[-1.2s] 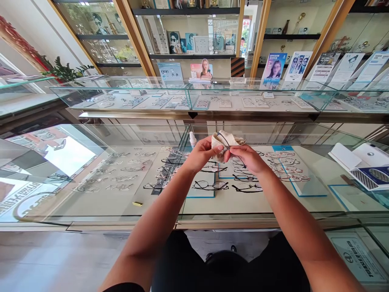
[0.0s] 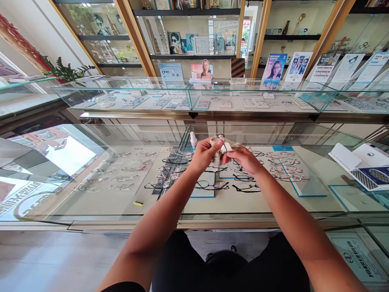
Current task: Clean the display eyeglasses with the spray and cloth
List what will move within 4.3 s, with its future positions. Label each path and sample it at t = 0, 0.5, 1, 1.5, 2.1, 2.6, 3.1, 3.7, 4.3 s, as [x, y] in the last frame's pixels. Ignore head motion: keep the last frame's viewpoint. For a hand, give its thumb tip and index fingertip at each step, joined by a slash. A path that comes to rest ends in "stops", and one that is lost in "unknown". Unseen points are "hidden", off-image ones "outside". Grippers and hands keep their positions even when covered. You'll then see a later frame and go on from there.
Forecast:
thin dark-framed eyeglasses: [224, 144] [241, 138] [231, 140] [230, 142] [231, 141] [231, 142] [219, 136] [222, 136] [232, 142]
beige cleaning cloth: [221, 148] [225, 145] [227, 154] [229, 156] [234, 154] [230, 155] [224, 151] [226, 150] [235, 157]
left hand: [224, 140]/[223, 150] [220, 137]/[223, 147] [231, 145]/[227, 162] [238, 155]/[228, 163] [241, 161]/[233, 158] [236, 147]/[228, 156] [222, 139]/[217, 154] [233, 146]/[227, 149] [232, 146]/[227, 159]
right hand: [226, 153]/[225, 163] [243, 136]/[236, 141] [232, 143]/[223, 147] [231, 144]/[222, 145] [235, 140]/[225, 139] [231, 142]/[220, 142] [228, 144]/[223, 137] [236, 138]/[233, 147] [232, 142]/[227, 144]

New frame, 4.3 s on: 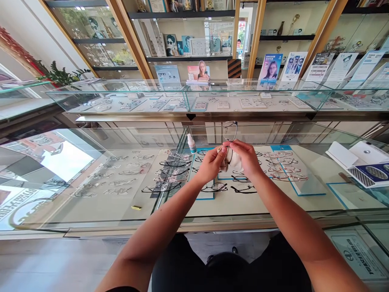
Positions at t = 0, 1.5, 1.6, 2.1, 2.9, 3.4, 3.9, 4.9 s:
thin dark-framed eyeglasses: [230, 144] [252, 126] [254, 124] [226, 139] [229, 95] [227, 75] [229, 75] [225, 76]
beige cleaning cloth: [232, 159] [211, 134] [208, 139] [206, 144] stops
left hand: [229, 147]/[225, 160] [209, 135]/[207, 128] [213, 138]/[210, 131] [224, 149]/[213, 125] [220, 107]/[198, 83] [217, 92]/[179, 52] [217, 91]/[183, 55] [216, 91]/[182, 53]
right hand: [229, 144]/[224, 145] [250, 130]/[245, 130] [250, 130]/[245, 131] [235, 143]/[234, 150] [240, 112]/[261, 83] [243, 94]/[265, 53] [245, 94]/[264, 55] [247, 98]/[263, 51]

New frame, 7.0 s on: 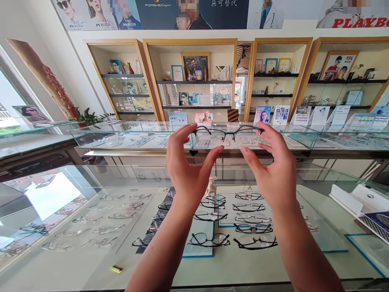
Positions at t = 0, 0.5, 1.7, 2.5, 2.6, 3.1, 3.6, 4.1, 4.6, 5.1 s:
thin dark-framed eyeglasses: [229, 135] [225, 133] [229, 137] [230, 139] [231, 138] [234, 139] [237, 140] [235, 141] stops
left hand: [221, 147]/[198, 126] [216, 142]/[200, 123] [221, 146]/[197, 126] [222, 147]/[194, 125] [222, 148]/[199, 126] [225, 151]/[202, 127] [229, 149]/[210, 128] [228, 148]/[207, 128] [230, 150]/[208, 129] [228, 150]/[206, 126]
right hand: [244, 149]/[255, 123] [241, 149]/[253, 123] [262, 137]/[255, 128] [265, 139]/[260, 131] [266, 138]/[260, 132] [269, 141]/[261, 137] [270, 135]/[264, 136] [265, 135]/[260, 135] [264, 136]/[257, 136] [262, 136]/[256, 136]

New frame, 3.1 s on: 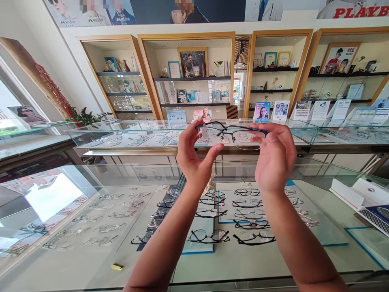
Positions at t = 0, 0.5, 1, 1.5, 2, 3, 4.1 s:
thin dark-framed eyeglasses: [231, 134] [235, 135] [233, 136] [233, 137] [232, 135] [230, 154] [217, 180]
left hand: [222, 146]/[198, 122] [226, 145]/[206, 123] [225, 143]/[203, 123] [227, 145]/[204, 124] [226, 145]/[202, 120] [225, 153]/[211, 126] [217, 179]/[215, 183]
right hand: [267, 135]/[260, 130] [269, 129]/[262, 129] [264, 129]/[258, 129] [262, 130]/[256, 130] [260, 130]/[254, 131] [232, 150]/[240, 150] [228, 183]/[228, 186]

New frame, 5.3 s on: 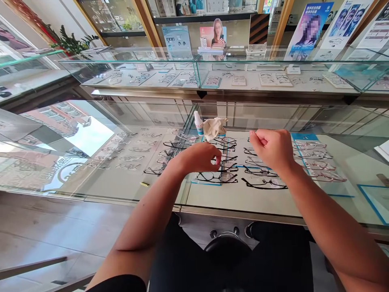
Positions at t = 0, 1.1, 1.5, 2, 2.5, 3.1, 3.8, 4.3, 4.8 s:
thin dark-framed eyeglasses: [225, 157] [227, 125] [233, 125] [233, 126] [222, 124] [221, 123] [226, 123] [230, 124] [237, 130]
left hand: [215, 166]/[217, 168] [224, 128]/[221, 132] [231, 134]/[227, 135] [232, 135]/[228, 133] [221, 125]/[216, 126] [221, 125]/[216, 124] [226, 130]/[224, 128] [230, 134]/[227, 132] [236, 141]/[233, 139]
right hand: [253, 134]/[269, 146] [239, 136]/[245, 146] [230, 141]/[233, 143] [235, 137]/[236, 140] [243, 135]/[245, 138] [235, 142]/[236, 147] [238, 142]/[243, 114] [244, 135]/[244, 115] [229, 147]/[226, 139]

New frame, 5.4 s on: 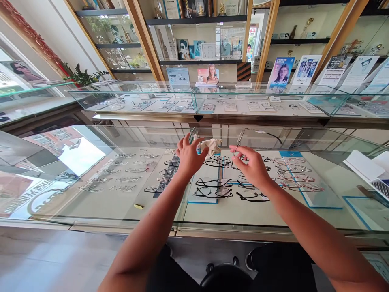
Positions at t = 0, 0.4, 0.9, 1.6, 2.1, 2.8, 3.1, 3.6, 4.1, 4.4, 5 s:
thin dark-framed eyeglasses: [238, 147] [238, 147] [239, 146] [236, 149] [229, 151] [233, 147] [235, 146] [237, 145] stops
small white spray bottle: [198, 145] [197, 145] [181, 131] [201, 145] [209, 153] [211, 154] [215, 157] [191, 137] [189, 145] [190, 146] hidden
left hand: [207, 147]/[204, 140] [208, 152]/[204, 144] [195, 137]/[192, 131] [205, 141]/[207, 145] [210, 140]/[212, 157] [217, 146]/[214, 162] [221, 152]/[216, 165] [196, 141]/[196, 141] [192, 149]/[190, 145] [193, 149]/[190, 144] [203, 145]/[205, 140]
right hand: [233, 157]/[227, 149] [234, 156]/[228, 151] [235, 155]/[228, 150] [231, 158]/[222, 153] [228, 163]/[217, 160] [232, 156]/[221, 151] [234, 153]/[223, 147] [236, 151]/[224, 146] stops

